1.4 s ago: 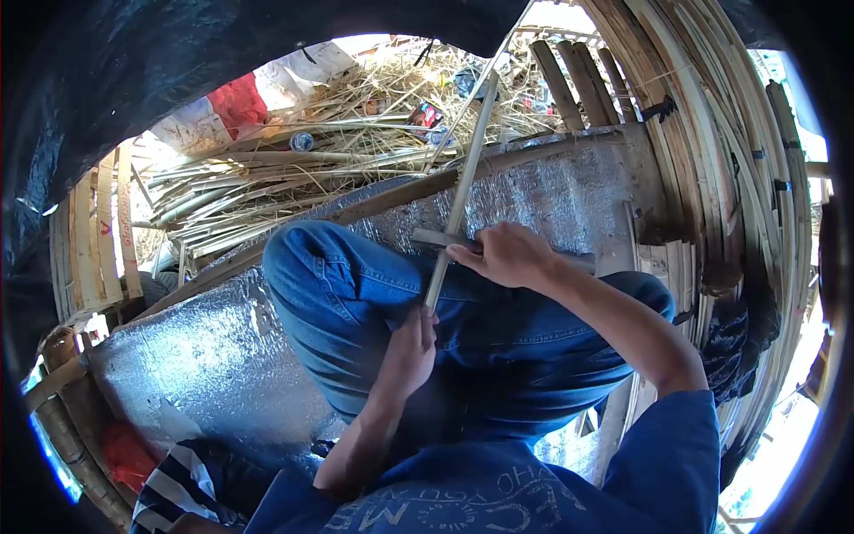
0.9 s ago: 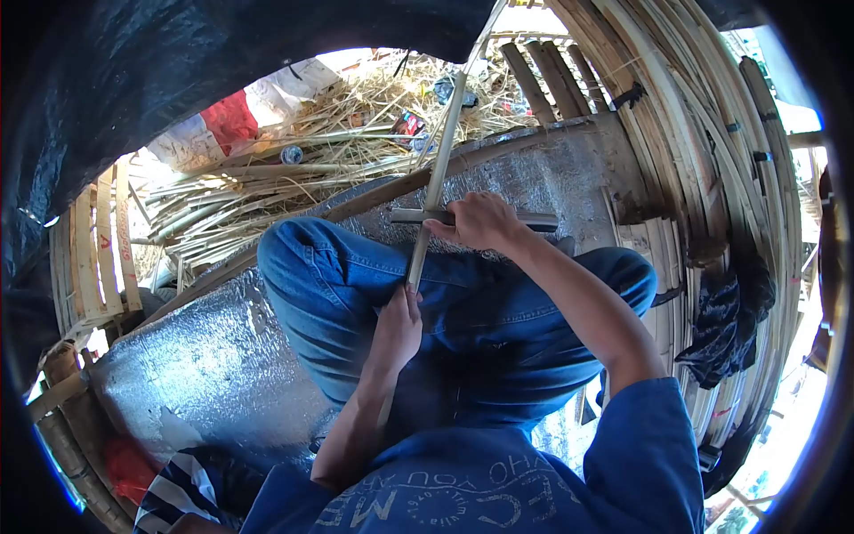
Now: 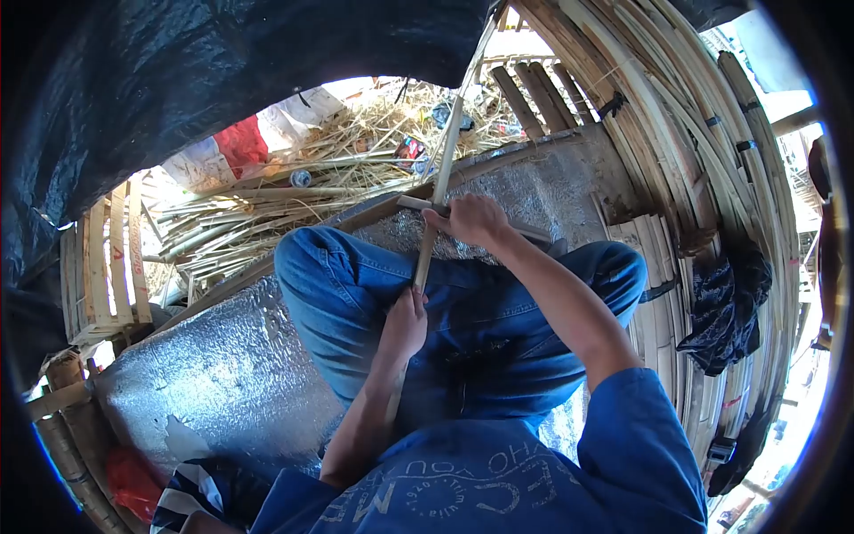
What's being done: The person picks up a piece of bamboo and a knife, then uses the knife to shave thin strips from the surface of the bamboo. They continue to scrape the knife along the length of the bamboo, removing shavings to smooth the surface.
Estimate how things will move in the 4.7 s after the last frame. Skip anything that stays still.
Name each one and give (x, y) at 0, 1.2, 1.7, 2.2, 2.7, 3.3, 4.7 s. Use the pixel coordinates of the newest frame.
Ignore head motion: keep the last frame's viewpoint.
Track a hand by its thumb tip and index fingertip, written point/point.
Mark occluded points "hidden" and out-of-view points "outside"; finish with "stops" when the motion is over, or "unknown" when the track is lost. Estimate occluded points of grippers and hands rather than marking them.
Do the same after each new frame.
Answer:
long bamboo strip: (431, 230) (430, 231) (435, 233) (434, 241) (436, 248) (439, 241) (502, 171)
knife with metal handle: (474, 219) (475, 190) (481, 182) (477, 217) (485, 209) (487, 181) (557, 132)
left hand: (417, 288)/(419, 299) (418, 291)/(421, 302) (421, 305)/(420, 306) (425, 304)/(420, 311) (416, 331)/(417, 340) (421, 337)/(421, 343) (437, 302)/(442, 320)
right hand: (427, 216)/(462, 224) (426, 188)/(460, 193) (437, 174)/(469, 185) (433, 213)/(466, 224) (441, 201)/(475, 216) (445, 170)/(476, 183) (540, 101)/(530, 126)

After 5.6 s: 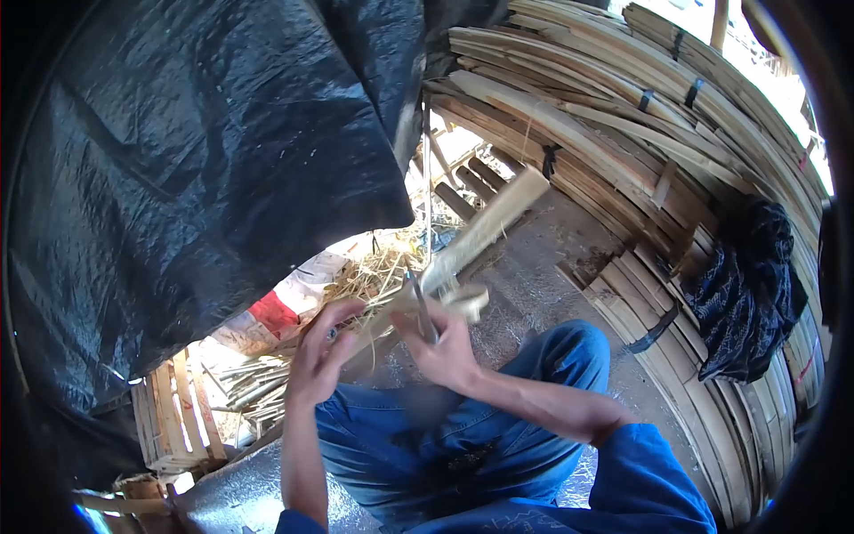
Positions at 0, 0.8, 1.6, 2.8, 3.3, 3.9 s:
long bamboo strip: (420, 287) (410, 290) (404, 413) (423, 444) stops
knife with metal handle: (424, 318) (482, 438) (483, 442) (500, 449) stops
left hand: (353, 328)/(353, 308) (366, 325)/(379, 302) (447, 404)/(441, 397) (468, 424)/(449, 426) stops
right hand: (397, 318)/(395, 309) (469, 443)/(458, 411) (468, 451)/(489, 431) (486, 432)/(489, 444) stops

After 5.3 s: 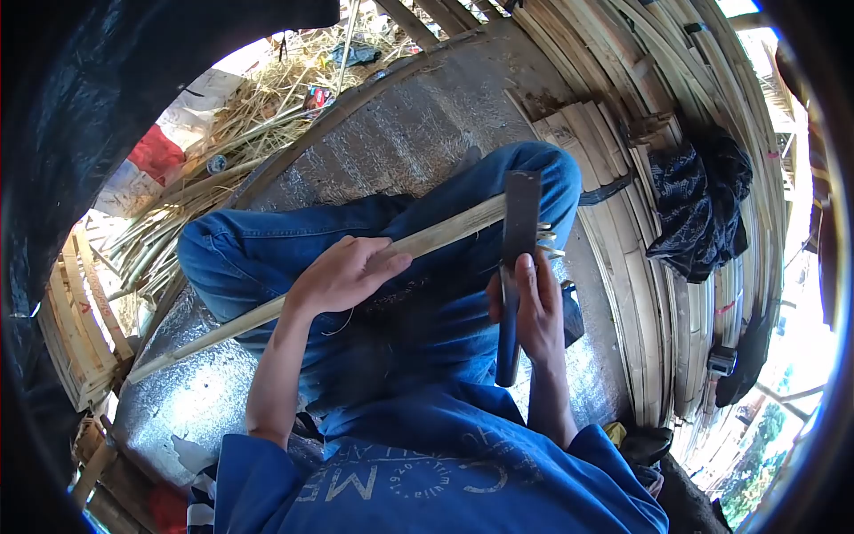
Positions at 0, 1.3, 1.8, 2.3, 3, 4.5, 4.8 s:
knife with metal handle: (514, 276) hidden (420, 302) (393, 323) (397, 327) (512, 314) (533, 281)
left hand: (410, 257)/(380, 274) (295, 265)/(292, 263) (298, 258)/(297, 256) (302, 272)/(298, 269) (296, 270)/(292, 268) (457, 236)/(444, 188) (467, 238)/(452, 227)

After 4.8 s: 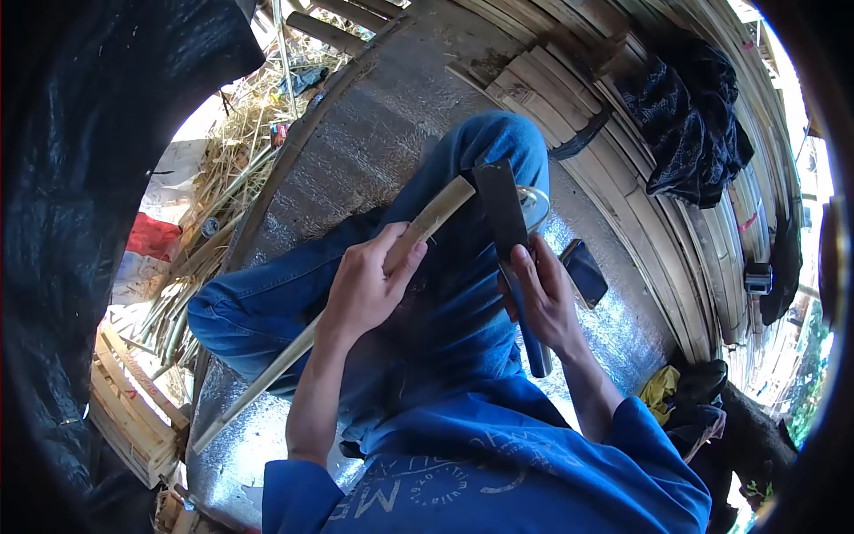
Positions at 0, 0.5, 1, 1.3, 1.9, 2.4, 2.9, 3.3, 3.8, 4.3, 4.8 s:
long bamboo strip: (340, 304) (357, 328) (357, 325) (358, 323) (371, 334) (396, 253) (395, 267) (393, 279) (412, 250) (416, 256) (424, 239)
knife with metal handle: (515, 267) (506, 270) (498, 282) (496, 295) (482, 288) (487, 294) (505, 255) (554, 270) (510, 258) (450, 267) (482, 260)
left hand: (427, 246)/(415, 236) (443, 268)/(433, 260) (443, 270)/(431, 259) (442, 274)/(431, 257) (334, 352)/(324, 322) (415, 263)/(395, 212) (275, 364)/(259, 349) (322, 322)/(313, 318) (366, 289)/(346, 266) (323, 336)/(289, 311) (327, 314)/(312, 303)
right hand: (517, 248)/(506, 261) (496, 254)/(500, 268) (488, 268)/(499, 276) (493, 268)/(487, 282) (465, 305)/(467, 273) (486, 303)/(473, 244) (480, 267)/(511, 214) (552, 255)/(551, 218) (489, 265)/(498, 230) (444, 297)/(438, 262) (487, 251)/(463, 253)

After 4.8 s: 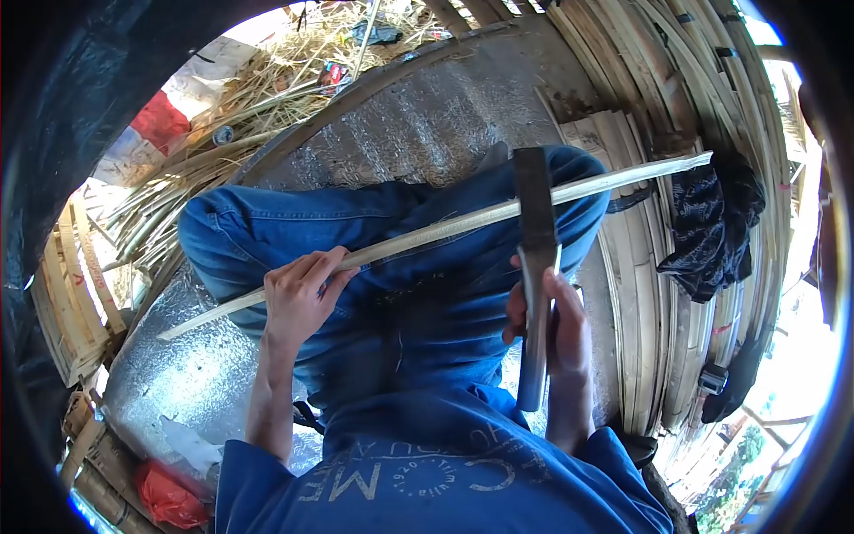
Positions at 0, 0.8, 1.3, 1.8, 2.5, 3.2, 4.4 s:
long bamboo strip: (440, 231) (433, 234) (459, 223) (455, 229) (449, 230) (441, 234) (432, 236)
knife with metal handle: (538, 274) (535, 272) (524, 277) (545, 274) (555, 274) (552, 277) (460, 295)
right hand: (550, 267)/(518, 261) (529, 263)/(517, 263) (531, 277)/(517, 280) (533, 272)/(517, 278) (530, 277)/(520, 289) (523, 287)/(510, 285) (466, 302)/(453, 304)

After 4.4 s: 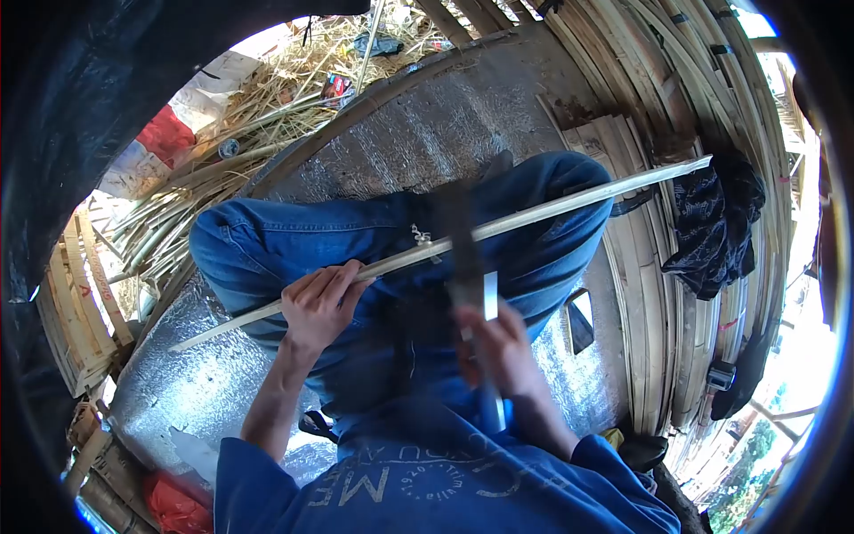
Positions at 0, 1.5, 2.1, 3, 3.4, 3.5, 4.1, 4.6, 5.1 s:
long bamboo strip: (443, 244) (455, 243) (465, 241) (461, 242) (460, 244) (456, 243) (424, 259) (448, 249) (440, 253)
knife with metal handle: (472, 300) (540, 281) (572, 275) (507, 290) (541, 283) (490, 292) (564, 272) (480, 297) (527, 284)
left hand: (366, 276)/(355, 264) (356, 289)/(344, 272) (352, 288)/(341, 272) (351, 288)/(340, 269) (353, 288)/(342, 273) (353, 288)/(342, 271) (319, 307)/(304, 295) (342, 293)/(327, 283) (342, 296)/(327, 288)
right hand: (479, 307)/(466, 310) (536, 281)/(525, 288) (554, 268)/(537, 294) (496, 310)/(483, 302) (535, 286)/(520, 301) (497, 306)/(482, 310) (556, 263)/(539, 271) (493, 308)/(481, 300) (493, 298)/(483, 306)

